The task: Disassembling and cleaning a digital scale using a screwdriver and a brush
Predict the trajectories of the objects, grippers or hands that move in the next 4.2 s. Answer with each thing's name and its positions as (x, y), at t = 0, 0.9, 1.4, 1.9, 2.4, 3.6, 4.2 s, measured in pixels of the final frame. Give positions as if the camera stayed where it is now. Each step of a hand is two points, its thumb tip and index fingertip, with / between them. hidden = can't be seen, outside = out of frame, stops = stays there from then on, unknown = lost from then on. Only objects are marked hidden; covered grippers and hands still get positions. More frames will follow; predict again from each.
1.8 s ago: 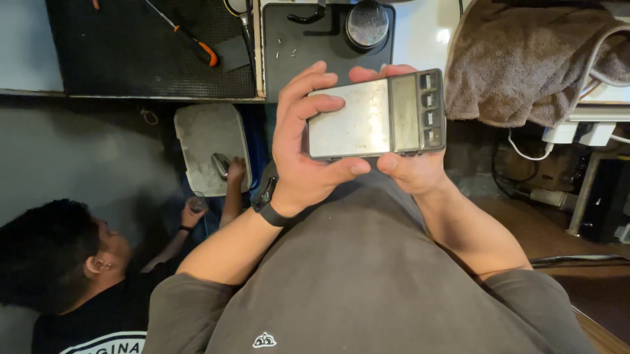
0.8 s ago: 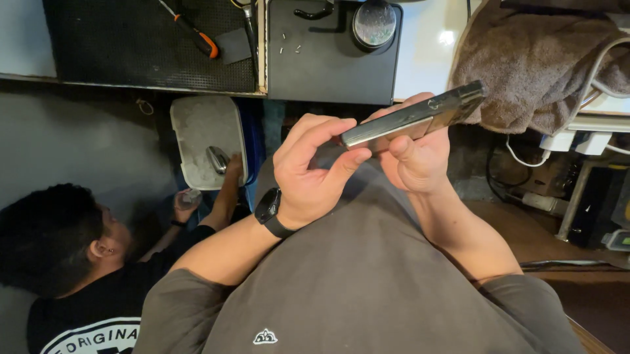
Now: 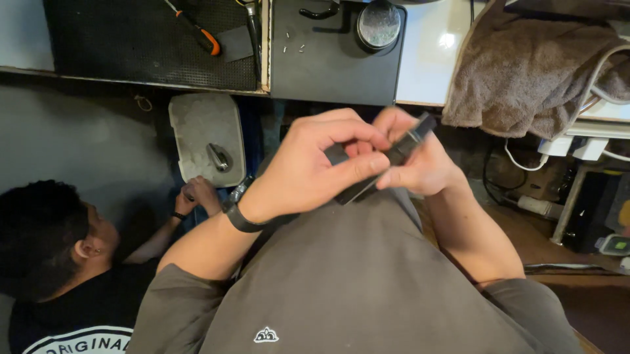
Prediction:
black digital scale: (388, 159) (347, 54) (345, 55) (344, 60) (333, 62) (334, 77) (343, 71)
silver metal weighing plate: (372, 184) (355, 77) (349, 80) (349, 87) (350, 90) (356, 76) (364, 72)
left hand: (387, 160)/(385, 151) (344, 94)/(340, 104) (342, 88)/(333, 99) (337, 93)/(328, 100) (316, 95)/(314, 103) (342, 103)/(340, 110) (346, 105)/(340, 112)
right hand: (381, 185)/(379, 145) (355, 61)/(355, 21) (342, 75)/(341, 29) (346, 79)/(353, 25) (342, 79)/(361, 22) (351, 111)/(352, 102) (356, 112)/(359, 113)

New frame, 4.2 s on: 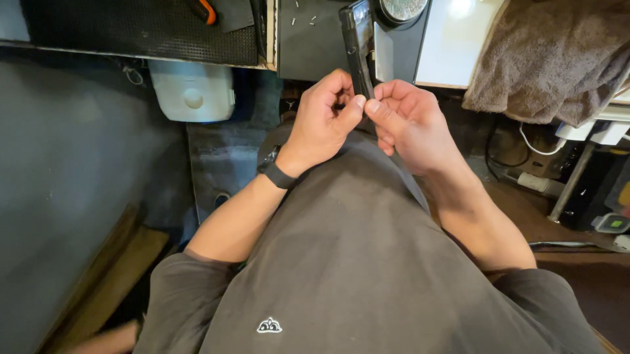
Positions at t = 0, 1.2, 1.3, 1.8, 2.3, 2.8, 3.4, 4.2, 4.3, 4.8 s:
black digital scale: (359, 55) (363, 67) (364, 67) (376, 63) (374, 56) (368, 65) (368, 64) (358, 69) (355, 80) (354, 92)
silver metal weighing plate: (383, 57) (387, 64) (387, 64) (396, 60) (399, 57) (390, 65) (387, 57) (390, 60) (391, 66) (412, 71)
left hand: (361, 94)/(353, 102) (366, 107)/(351, 113) (365, 106)/(352, 112) (367, 103)/(358, 106) (362, 80)/(349, 27) (374, 92)/(366, 31) (380, 84)/(364, 13) (357, 79)/(353, 14) (341, 78)/(355, 18) (324, 86)/(367, 39)
right hand: (371, 102)/(373, 102) (371, 87)/(372, 116) (372, 88)/(373, 118) (375, 83)/(377, 113) (376, 83)/(397, 113) (372, 102)/(383, 119) (379, 96)/(380, 94) (383, 97)/(381, 96) (384, 97)/(391, 93) (413, 110)/(414, 115)

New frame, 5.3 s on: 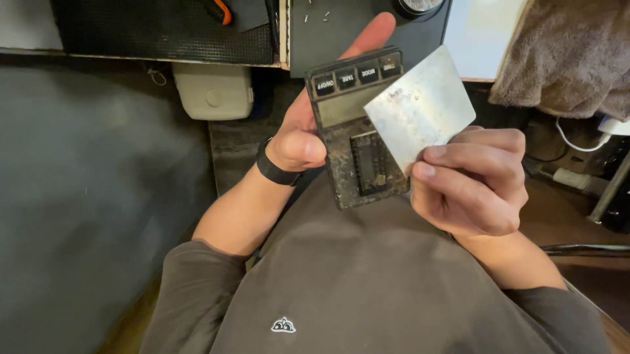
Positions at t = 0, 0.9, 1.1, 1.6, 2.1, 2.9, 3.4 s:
black digital scale: (362, 128) (361, 128) (363, 128) (363, 128) (365, 128) (208, 88) outside
silver metal weighing plate: (420, 108) (421, 112) (421, 111) (421, 111) (423, 110) (234, 88) (113, 12)
left hand: (324, 146)/(380, 20) (320, 150)/(383, 18) (319, 148)/(384, 18) (320, 148)/(385, 18) (322, 150)/(387, 19) (179, 93)/(200, 57) outside
right hand: (418, 163)/(421, 168) (421, 166)/(423, 177) (422, 165)/(421, 174) (423, 163)/(422, 172) (424, 163)/(419, 168) (235, 110)/(235, 69) (132, 23)/outside

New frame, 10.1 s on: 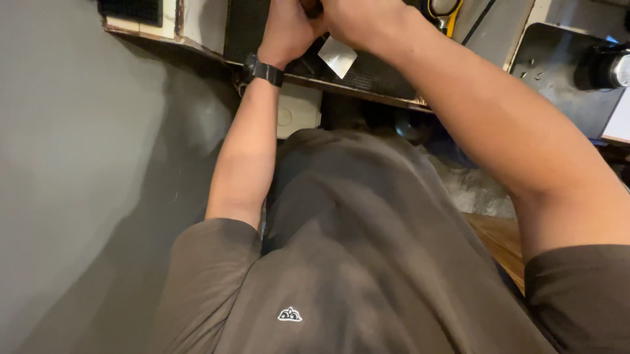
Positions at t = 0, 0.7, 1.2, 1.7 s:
black digital scale: (313, 44) (314, 47) (329, 32) (347, 39)
orange and black screwdriver: hidden hidden (385, 22) (392, 38)
left hand: (335, 10)/(325, 5) (330, 12)/(320, 7) (337, 74)/(315, 22) (353, 63)/(340, 20)

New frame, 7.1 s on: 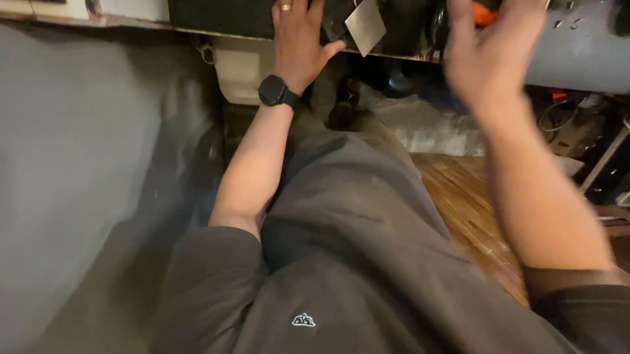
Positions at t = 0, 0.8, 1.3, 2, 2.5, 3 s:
black digital scale: (337, 15) (331, 10) (329, 5) (331, 4) (403, 35) (573, 115)
silver metal weighing plate: (365, 27) (355, 20) (352, 14) (351, 5) (412, 66) (561, 148)
orange and black screwdriver: hidden (415, 18) (406, 10) outside (464, 26) (595, 123)
left hand: (344, 40)/outside (329, 30)/outside (325, 27)/outside (330, 24)/outside (380, 77)/(369, 26) (574, 148)/(602, 100)

